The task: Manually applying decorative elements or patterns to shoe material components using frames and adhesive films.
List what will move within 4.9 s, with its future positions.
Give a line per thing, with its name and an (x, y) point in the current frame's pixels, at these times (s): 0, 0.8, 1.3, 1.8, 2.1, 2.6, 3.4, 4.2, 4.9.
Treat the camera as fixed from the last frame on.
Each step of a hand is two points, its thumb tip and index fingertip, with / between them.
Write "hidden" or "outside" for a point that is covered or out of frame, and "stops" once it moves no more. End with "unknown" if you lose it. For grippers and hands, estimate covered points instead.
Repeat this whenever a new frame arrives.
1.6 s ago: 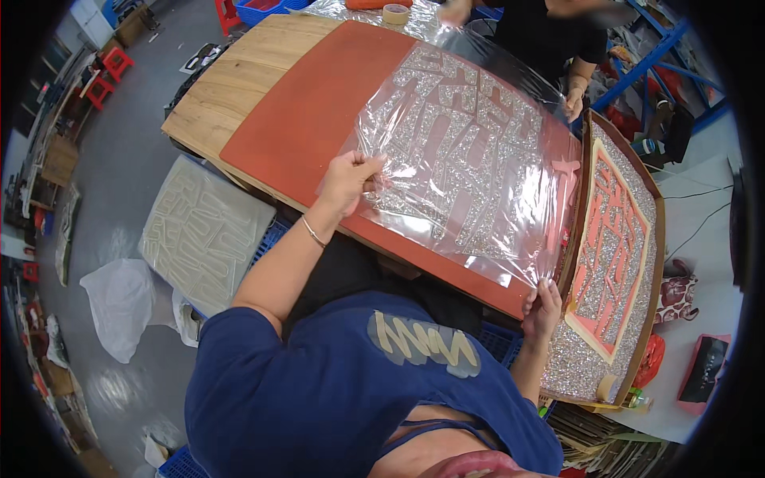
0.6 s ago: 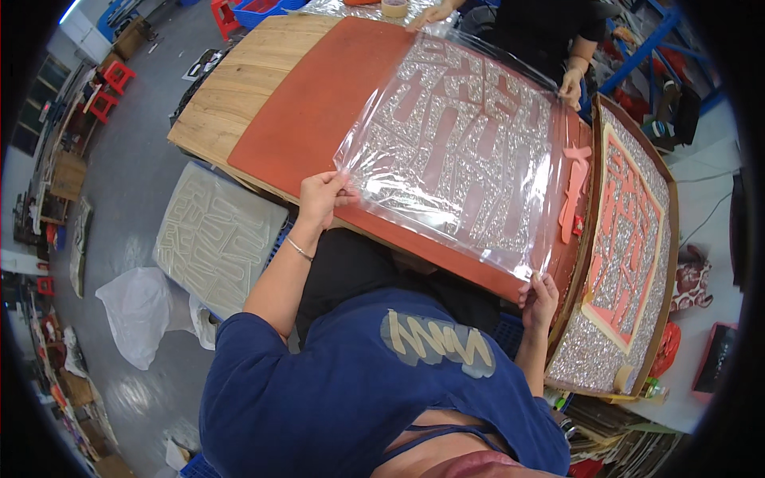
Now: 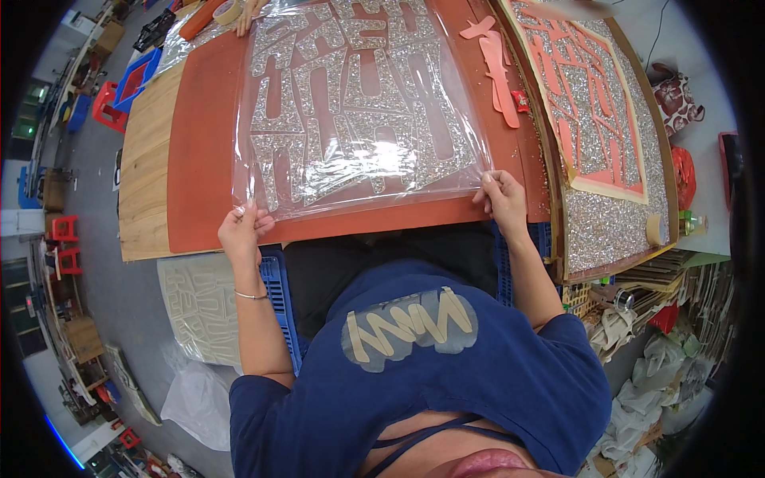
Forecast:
clear plastic film: (356, 102) (349, 114) (337, 110) (333, 100) stops
left hand: (250, 201)/(251, 207) (262, 214)/(264, 220) (263, 224)/(249, 228) (283, 230)/(263, 215) (297, 222)/(258, 217) (245, 99)/(241, 95) (301, 188)/(256, 175) (269, 275)/(239, 282) (250, 284)/(246, 282)
right hand: (484, 174)/(480, 179) (479, 181)/(473, 167) (488, 184)/(475, 164) (503, 224)/(490, 199) (412, 108)/(405, 77) (284, 159)/(273, 132) (335, 160)/(329, 121) (381, 256)/(367, 252) (379, 252)/(372, 246)

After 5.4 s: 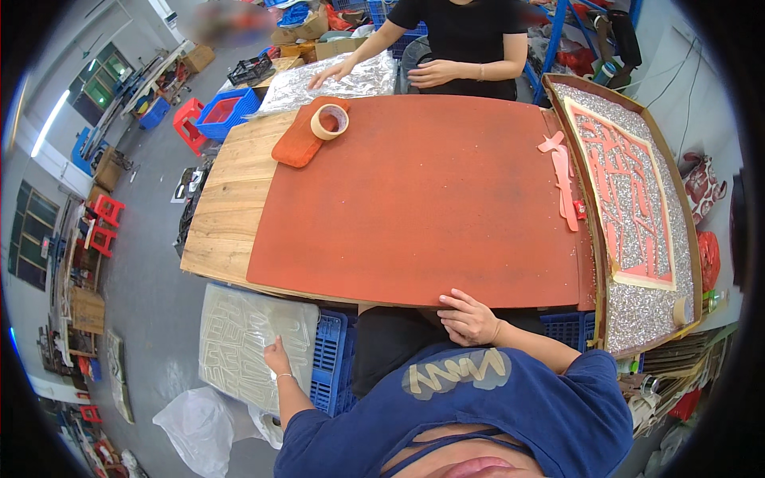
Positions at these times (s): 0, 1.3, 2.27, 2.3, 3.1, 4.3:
clear sheet with pattern outlines: (255, 347) (423, 194) (442, 192) stops
left hand: (278, 337)/(275, 347) (495, 279)/(506, 258) (532, 271)/(545, 266) (524, 269)/(540, 275) (528, 255)/(528, 243) (465, 254)/(439, 221)
right hand: (452, 327)/(446, 320) (510, 317)/(524, 287) (500, 288)/(503, 274) (501, 287)/(503, 273) (504, 286)/(502, 274) (521, 317)/(522, 290)

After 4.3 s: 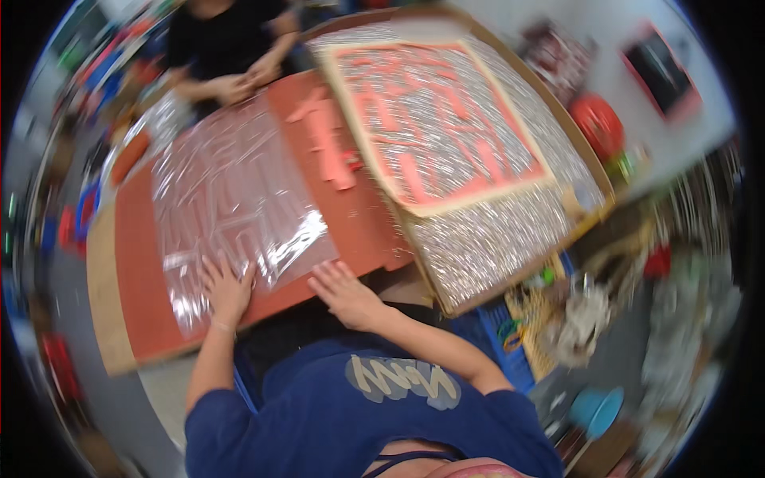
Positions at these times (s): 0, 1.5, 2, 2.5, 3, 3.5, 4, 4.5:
left hand: (252, 270)/(218, 252) (230, 297)/(241, 295) (226, 292)/(238, 294) (229, 299)/(239, 301) (231, 300)/(239, 302) (228, 299)/(237, 301) (229, 294)/(238, 296) (260, 291)/(245, 274)
right hand: (333, 303)/(314, 279) (243, 197)/(245, 176) (259, 290)/(267, 297) (396, 318)/(395, 319) (436, 304)/(437, 305) (439, 290)/(451, 299) (330, 344)/(331, 312) (249, 181)/(251, 155)

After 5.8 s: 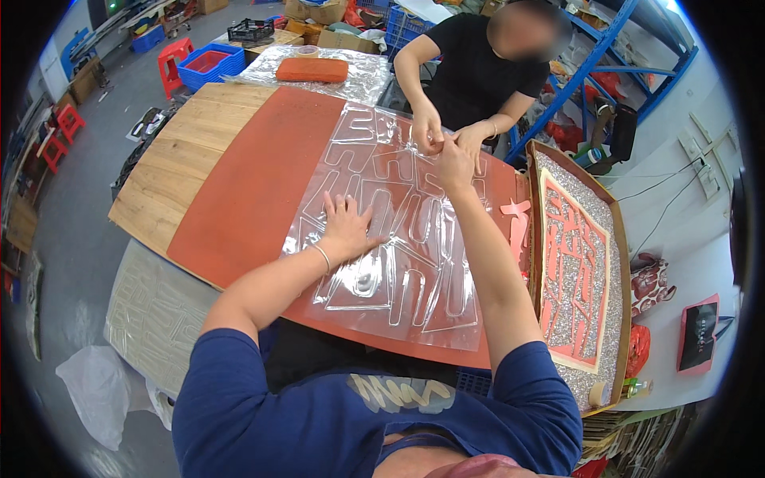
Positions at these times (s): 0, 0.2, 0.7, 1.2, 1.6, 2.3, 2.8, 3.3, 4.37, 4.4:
left hand: (384, 231)/(367, 200) (383, 175)/(363, 170) (385, 142)/(376, 124) (385, 140)/(377, 123) (378, 132)/(374, 123) (380, 126)/(382, 119) (375, 126)/(377, 120) (366, 127)/(367, 122) (354, 122)/(362, 120) (354, 122)/(362, 120)
right hand: (443, 149)/(445, 133) (446, 153)/(446, 146) (405, 186)/(407, 178) (405, 212)/(405, 203) (403, 210)/(406, 197) (406, 212)/(405, 204) (400, 210)/(401, 203) (418, 218)/(417, 210) stops

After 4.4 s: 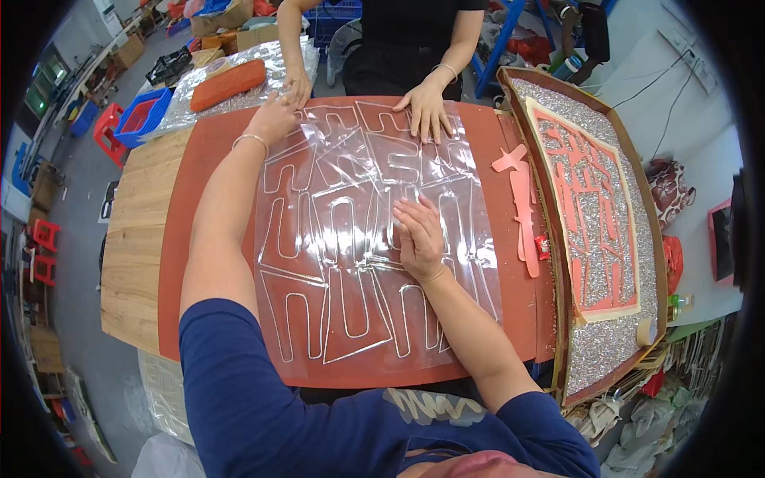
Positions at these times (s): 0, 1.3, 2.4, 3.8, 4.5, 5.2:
clear plastic backing film: (371, 227) (381, 314) outside outside outside outside
left hand: (286, 124)/(295, 117) (275, 270)/(272, 267) (216, 421)/(204, 415) outside outside unknown
right hand: (401, 223)/(396, 213) (470, 279)/(458, 275) (467, 475)/(467, 477) (485, 341)/(488, 319) outside/(378, 471) outside

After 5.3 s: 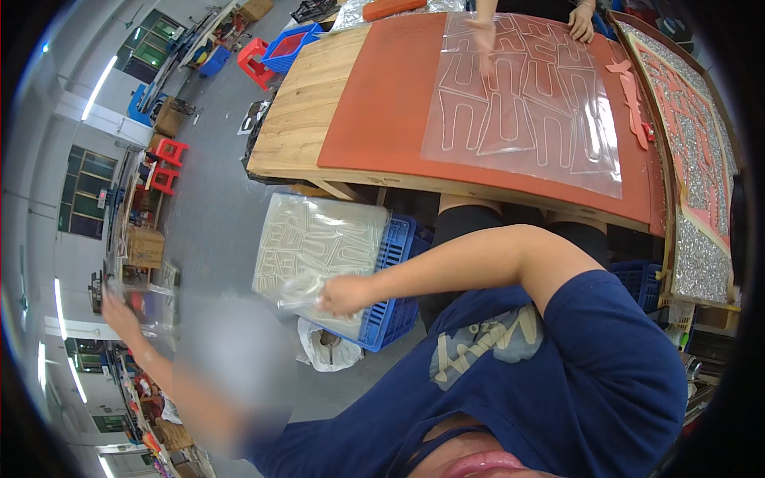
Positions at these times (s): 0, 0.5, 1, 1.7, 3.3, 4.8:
clear plastic backing film: (209, 305) (306, 102) (318, 95) (343, 92) stops
pink stencil frame with taped border: (693, 131) (693, 131) (693, 131) (693, 131) hidden (512, 112)
left hand: (111, 293)/(102, 284) outside (349, 127)/(343, 142) (381, 186)/(359, 168) (594, 127)/(606, 150) (429, 148)/(429, 139)
right hand: (315, 308)/(334, 315) (367, 138)/(367, 159) (371, 140)/(372, 158) (603, 142)/(612, 114) unknown

